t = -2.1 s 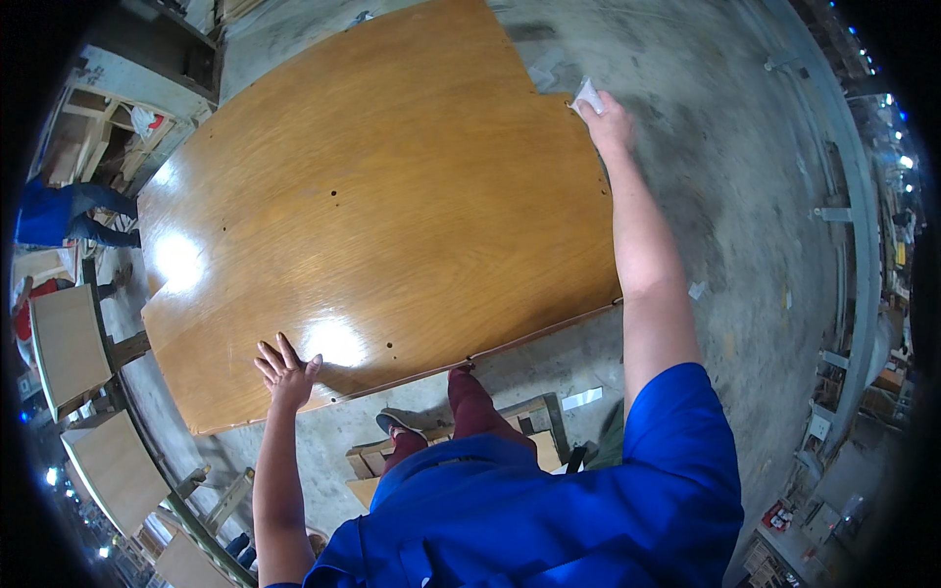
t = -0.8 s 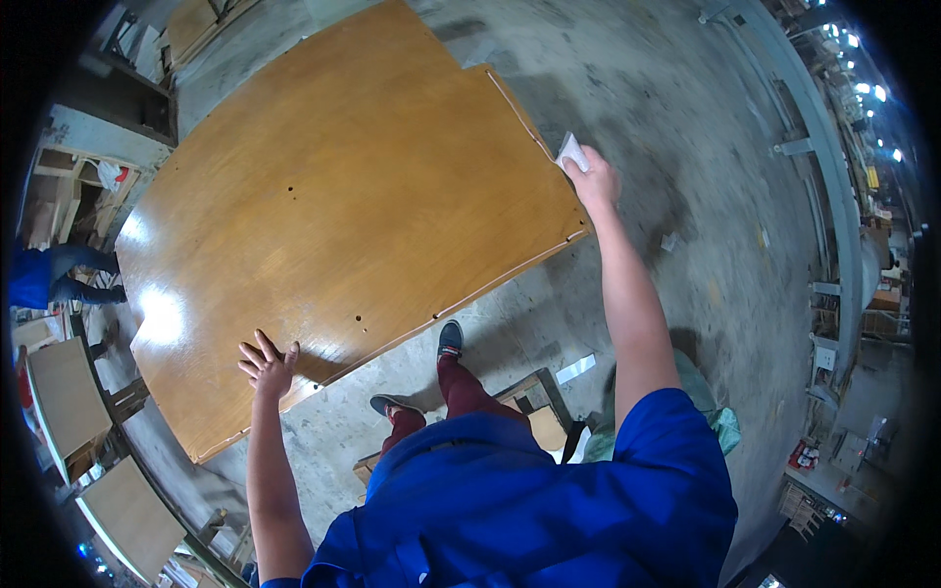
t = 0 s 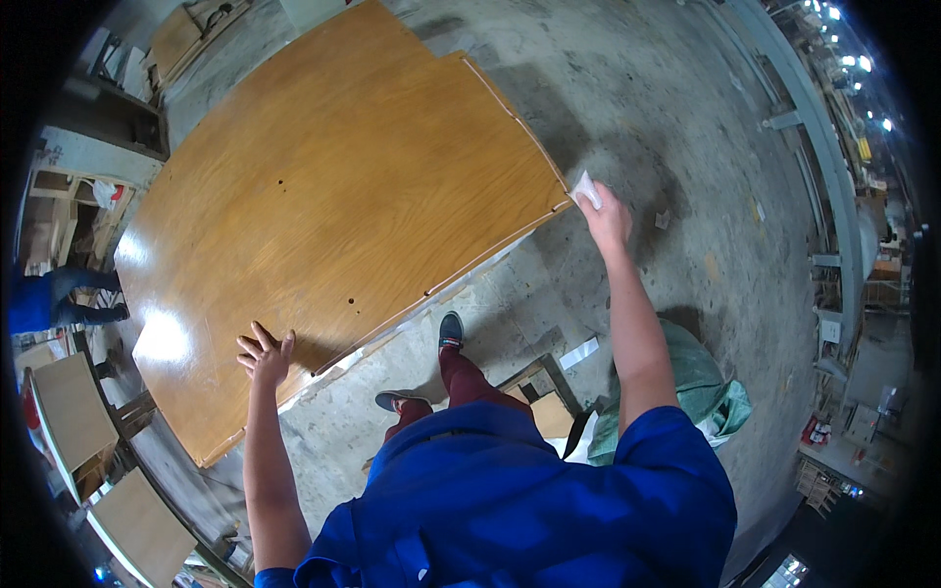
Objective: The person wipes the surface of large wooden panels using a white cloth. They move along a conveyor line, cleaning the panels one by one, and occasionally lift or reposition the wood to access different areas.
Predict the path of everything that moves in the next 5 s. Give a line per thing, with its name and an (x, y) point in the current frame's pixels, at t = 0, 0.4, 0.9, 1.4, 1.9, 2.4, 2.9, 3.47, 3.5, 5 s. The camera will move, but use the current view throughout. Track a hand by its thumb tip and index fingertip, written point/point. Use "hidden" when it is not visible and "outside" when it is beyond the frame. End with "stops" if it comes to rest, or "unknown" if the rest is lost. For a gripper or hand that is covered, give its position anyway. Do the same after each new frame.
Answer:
small white plastic glue pouch: (585, 191) (488, 167) (294, 165) (299, 162) (328, 213) (369, 280) (377, 291) (314, 327) (297, 352) outside
right hand: (578, 196)/(589, 181) (479, 169)/(484, 155) (290, 173)/(298, 151) (292, 170)/(302, 151) (326, 220)/(327, 201) (368, 287)/(366, 268) (377, 299)/(371, 281) (312, 314)/(294, 328) (293, 332)/(276, 350) outside

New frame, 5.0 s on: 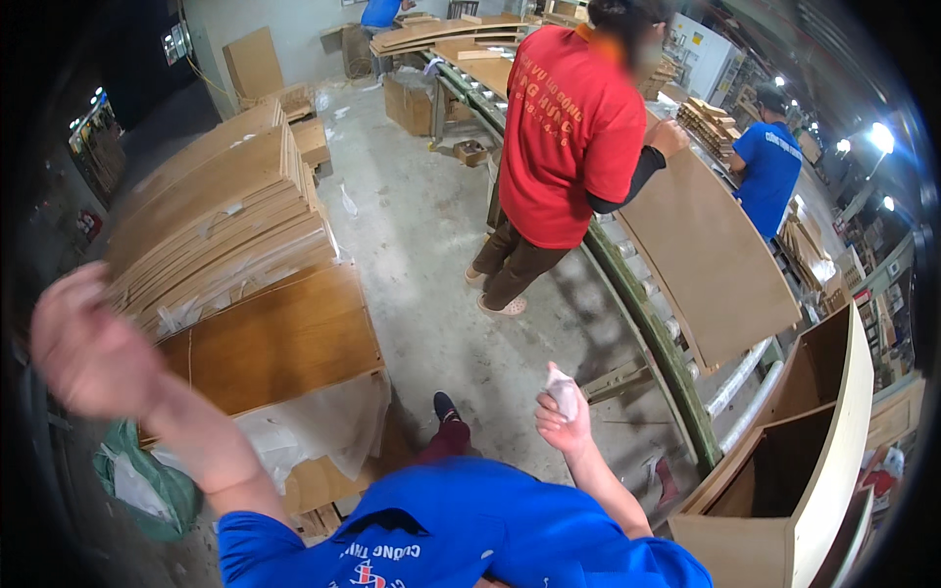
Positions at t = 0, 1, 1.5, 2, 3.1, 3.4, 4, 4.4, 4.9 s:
small white plastic glue pouch: (562, 392) (429, 141) (436, 113) (519, 105) (573, 111) (572, 111) (544, 112) (529, 113) (562, 111)
right hand: (573, 383)/(556, 368) (432, 133)/(413, 133) (441, 111)/(428, 108) (527, 106)/(520, 99) (571, 109)/(581, 112) (570, 109)/(576, 112) (545, 109)/(548, 114) (528, 111)/(532, 115) (567, 107)/(571, 113)

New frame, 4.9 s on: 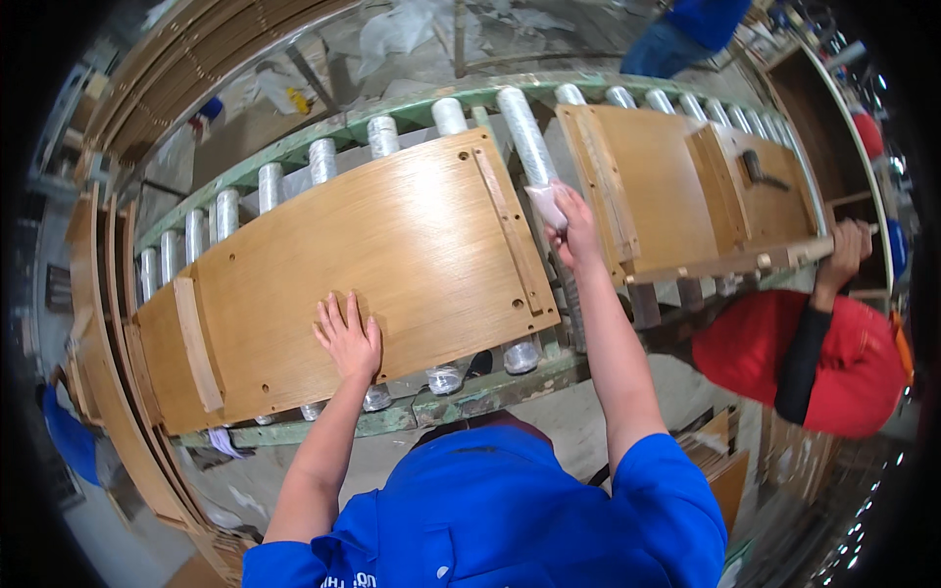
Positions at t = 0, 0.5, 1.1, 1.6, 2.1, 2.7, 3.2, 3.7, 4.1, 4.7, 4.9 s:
small white plastic glue pouch: (548, 204) (501, 130) (506, 140) (534, 206) (543, 221) (573, 307) (577, 320) (366, 336) (268, 345) (201, 279) (196, 284)
left hand: (371, 319)/(351, 293) (373, 324)/(351, 298) (373, 324)/(351, 298) (371, 320)/(350, 293) (372, 316)/(350, 291) (370, 313)/(349, 289) (378, 312)/(354, 289) (186, 365)/(182, 353) (207, 367)/(194, 349) (205, 374)/(192, 356) (205, 374)/(192, 356)
right hand: (562, 193)/(551, 182) (490, 129)/(499, 115) (496, 140)/(504, 128) (526, 206)/(533, 191) (534, 220)/(542, 205) (564, 310)/(572, 293) (583, 312)/(587, 287) (384, 312)/(345, 314) (269, 332)/(261, 330) (192, 284)/(204, 264) (189, 287)/(198, 271)

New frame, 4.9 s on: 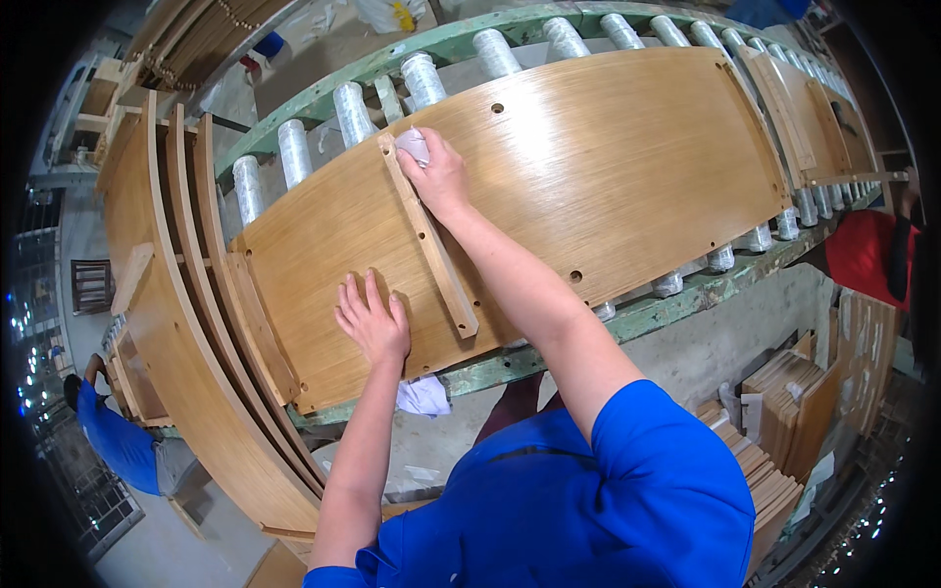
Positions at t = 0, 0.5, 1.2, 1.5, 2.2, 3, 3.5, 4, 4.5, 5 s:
small white plastic glue pouch: (413, 147) (447, 215) (501, 335) (488, 228) (427, 130) (491, 259) (507, 294) (519, 331) (313, 332) (290, 368)
right hand: (400, 150)/(417, 130) (438, 221)/(451, 210) (496, 340)/(504, 321) (484, 231)/(486, 206) (416, 137)/(428, 122) (482, 265)/(484, 246) (502, 300)/(504, 281) (517, 336)/(511, 316) (304, 335)/(299, 312) (289, 379)/(289, 361)

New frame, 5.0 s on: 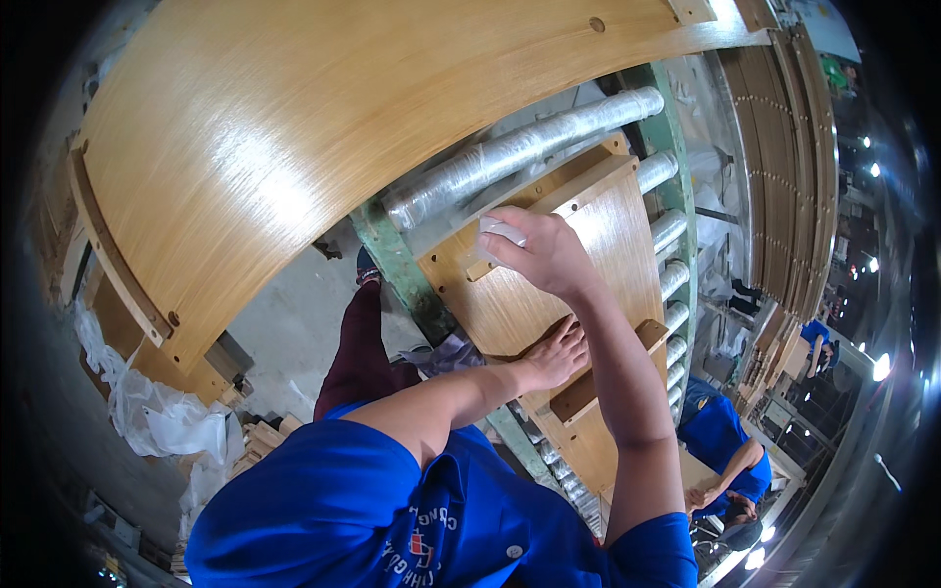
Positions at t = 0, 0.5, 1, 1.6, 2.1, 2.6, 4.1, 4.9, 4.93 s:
small white plastic glue pouch: (500, 234) (570, 186) (624, 144) (627, 135) (595, 157) (558, 175) (451, 262) (475, 297) (478, 300)
right hand: (490, 238)/(495, 217) (577, 178)/(579, 175) (625, 142)/(633, 138) (626, 129)/(633, 131) (593, 151)/(601, 148) (551, 176)/(562, 169) (439, 270)/(447, 249) (471, 300)/(479, 279) (473, 304)/(480, 284)

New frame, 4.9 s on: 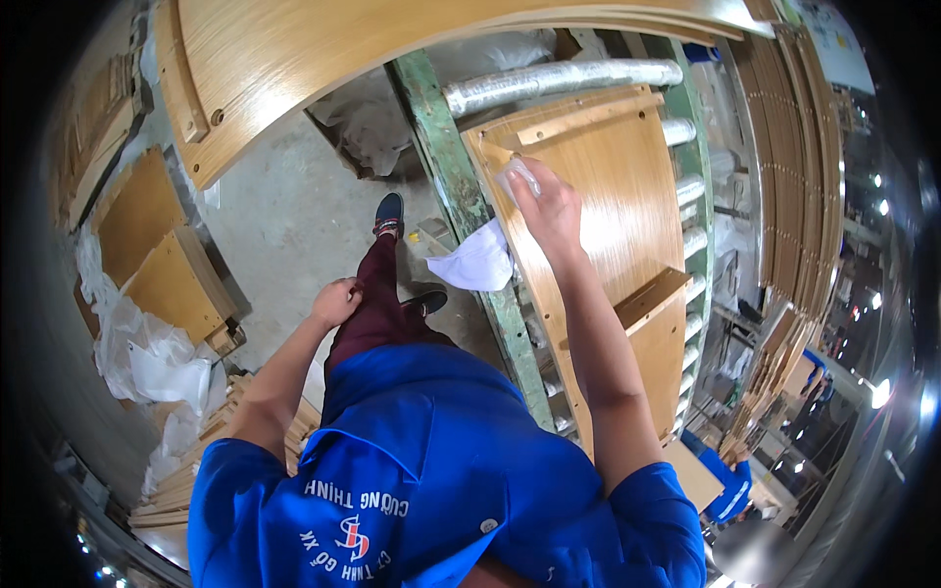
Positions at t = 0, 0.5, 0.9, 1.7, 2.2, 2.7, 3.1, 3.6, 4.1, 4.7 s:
small white plastic glue pouch: (519, 178) (551, 277) (564, 328) (570, 371) (576, 417) (579, 425) (583, 451) (584, 460) (587, 476) (587, 486)
left hand: (359, 291)/(360, 285) (337, 283)/(335, 281) (363, 268)/(360, 264) (384, 266)/(379, 262) (507, 358)/(504, 350) (582, 379)/(593, 370) (576, 359)/(600, 351) (574, 353)/(598, 344) unknown
right hand: (515, 178)/(523, 164) (549, 273)/(554, 264) (564, 322)/(568, 317) (571, 370)/(573, 366) (580, 415)/(582, 412) (584, 424)/(584, 421) (589, 453)/(588, 450) (590, 462)/(588, 459) (593, 479)/(590, 477) (593, 489)/(591, 488)

